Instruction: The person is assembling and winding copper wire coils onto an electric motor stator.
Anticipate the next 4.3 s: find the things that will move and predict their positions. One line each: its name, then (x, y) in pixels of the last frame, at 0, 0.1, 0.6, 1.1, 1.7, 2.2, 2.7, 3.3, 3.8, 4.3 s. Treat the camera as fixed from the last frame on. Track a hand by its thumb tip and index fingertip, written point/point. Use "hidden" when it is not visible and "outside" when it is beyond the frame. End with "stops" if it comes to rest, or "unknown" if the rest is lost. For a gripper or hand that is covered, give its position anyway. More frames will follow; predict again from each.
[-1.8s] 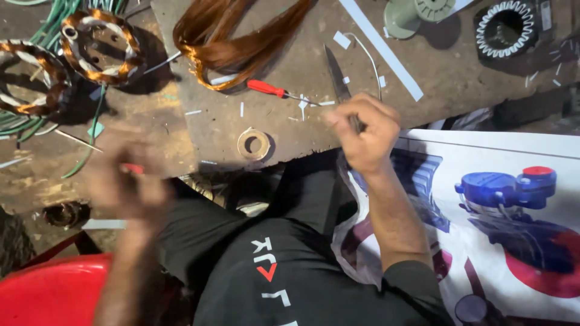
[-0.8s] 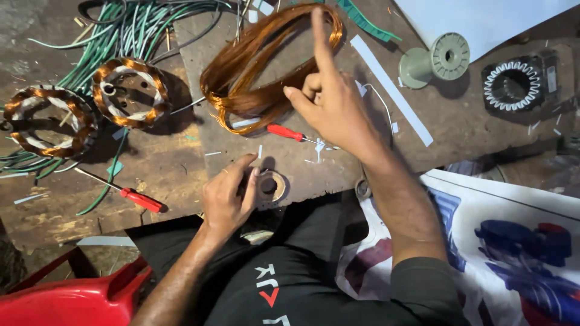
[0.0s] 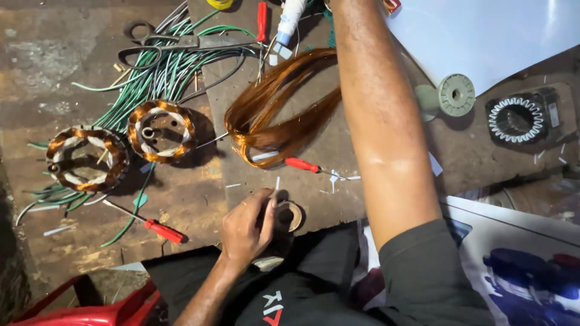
stator with white insulation and metal shaft: hidden hidden (342, 14) (319, 109) (293, 214) (275, 208) (279, 216) stops
left hand: (272, 201)/(270, 191) (273, 201)/(269, 191) (275, 201)/(272, 191) (274, 199)/(271, 189) (280, 254)/(258, 208) (272, 234)/(253, 210) (282, 250)/(259, 227) (278, 242)/(263, 221) (282, 241)/(260, 216) (284, 238)/(266, 214)
right hand: (311, 1)/outside (316, 2)/outside (342, 8)/(351, 8) (346, 5)/(353, 21) (293, 158)/(282, 156) (308, 222)/(318, 180) (261, 247)/(292, 195) (265, 238)/(292, 191) (266, 240)/(291, 189) (274, 237)/(293, 211)

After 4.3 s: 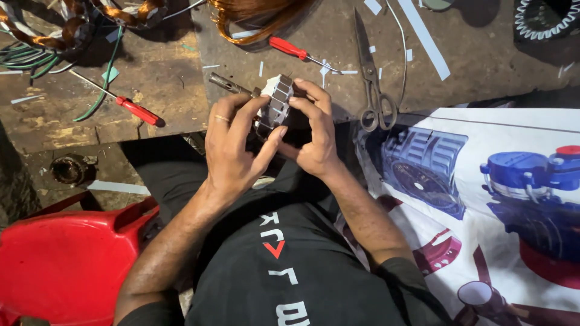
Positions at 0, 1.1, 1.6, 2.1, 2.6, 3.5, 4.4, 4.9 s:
stator with white insulation and metal shaft: (275, 102) (286, 94) (302, 109) stops
copper wire coil: hidden hidden hidden hidden (470, 108) (424, 145) (392, 129) (388, 138)
left hand: (282, 130)/(261, 97) (272, 129)/(254, 106) (255, 124)/(239, 108) outside (461, 22)/(469, 54) (428, 91)/(464, 77) (373, 106)/(358, 78) (364, 105)/(381, 95)

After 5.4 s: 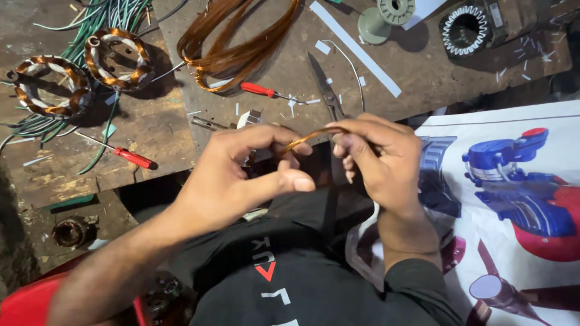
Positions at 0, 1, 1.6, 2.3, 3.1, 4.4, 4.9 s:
stator with white insulation and metal shaft: (248, 122) (248, 122) (248, 122) (248, 122) (248, 122) (248, 122) (240, 139)
copper wire coil: (317, 149) (325, 184) (329, 244) (301, 152) (276, 144) (270, 145) (269, 141)
left hand: (302, 175)/(305, 154) (205, 173)/(219, 178) (239, 196)/(241, 211) (239, 131)/(247, 154) (246, 149)/(244, 141) (241, 143)/(240, 139) (243, 132)/(241, 118)
right hand: (342, 134)/(334, 126) (450, 212)/(439, 207) (418, 174)/(402, 194) (418, 161)/(412, 151) (265, 155)/(268, 147) (276, 146)/(275, 137) (277, 140)/(275, 131)

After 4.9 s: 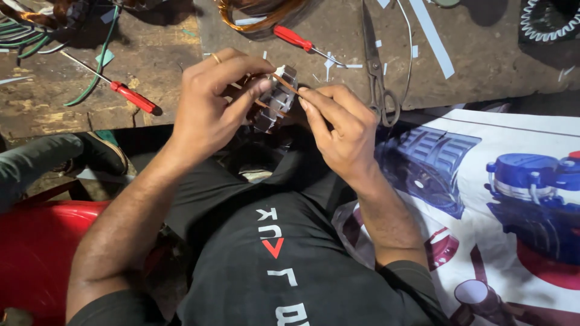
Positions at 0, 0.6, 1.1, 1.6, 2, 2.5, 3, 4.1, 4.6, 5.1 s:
copper wire coil: (295, 100) (299, 104) (300, 109) (316, 122) (326, 128) (314, 130) (310, 131) (316, 130) (295, 112) (311, 116)
left hand: (266, 83)/(267, 65) (268, 77)/(272, 69) (268, 75)/(272, 69) (270, 80)/(272, 71) (270, 82)/(271, 73) (271, 81)/(267, 74) (253, 81)/(228, 58) (279, 109)/(263, 82) stops
right hand: (305, 100)/(305, 89) (305, 101)/(308, 86) (305, 102)/(305, 91) (337, 131)/(342, 123) (393, 158)/(387, 147) (357, 160)/(358, 155) (355, 161)/(358, 156) (358, 159)/(357, 154) (299, 106)/(303, 83) (328, 115)/(329, 102)

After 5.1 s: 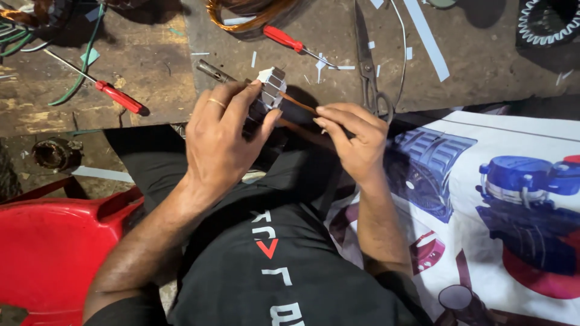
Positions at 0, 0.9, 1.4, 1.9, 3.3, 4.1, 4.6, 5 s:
copper wire coil: (304, 118) (303, 125) (327, 133) (353, 129) (293, 45) (286, 37) (289, 56) (285, 57)
left hand: (274, 115)/(256, 82) (266, 122)/(285, 93) (265, 121)/(286, 94) (274, 122)/(291, 96) (267, 110)/(270, 100) (261, 101)/(249, 94) (256, 91)/(236, 88) (241, 79)/(219, 78)
right hand: (322, 117)/(322, 105) (312, 139)/(292, 127) (328, 133)/(313, 112) (346, 121)/(337, 105) (278, 121)/(284, 114) (282, 124)/(282, 115) (292, 124)/(298, 101) (292, 130)/(285, 108)

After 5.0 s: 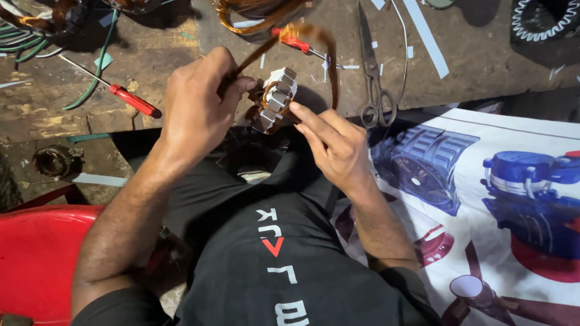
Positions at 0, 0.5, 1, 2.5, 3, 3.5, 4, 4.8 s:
copper wire coil: (292, 56) (300, 37) (315, 63) (316, 57) (310, 38) (321, 61) (321, 86) (283, 87)
left hand: (248, 79)/(228, 77) (268, 89)/(244, 79) (263, 90)/(267, 78) (262, 86)/(266, 78) (265, 86)/(265, 79) (263, 84)/(268, 76) (256, 87)/(259, 74) (262, 83)/(268, 72)
right hand: (298, 128)/(292, 106) (304, 129)/(288, 109) (296, 127)/(291, 102) (296, 127)/(290, 102) (299, 125)/(286, 105) (297, 131)/(289, 107) (365, 106)/(395, 47) (296, 103)/(298, 82)

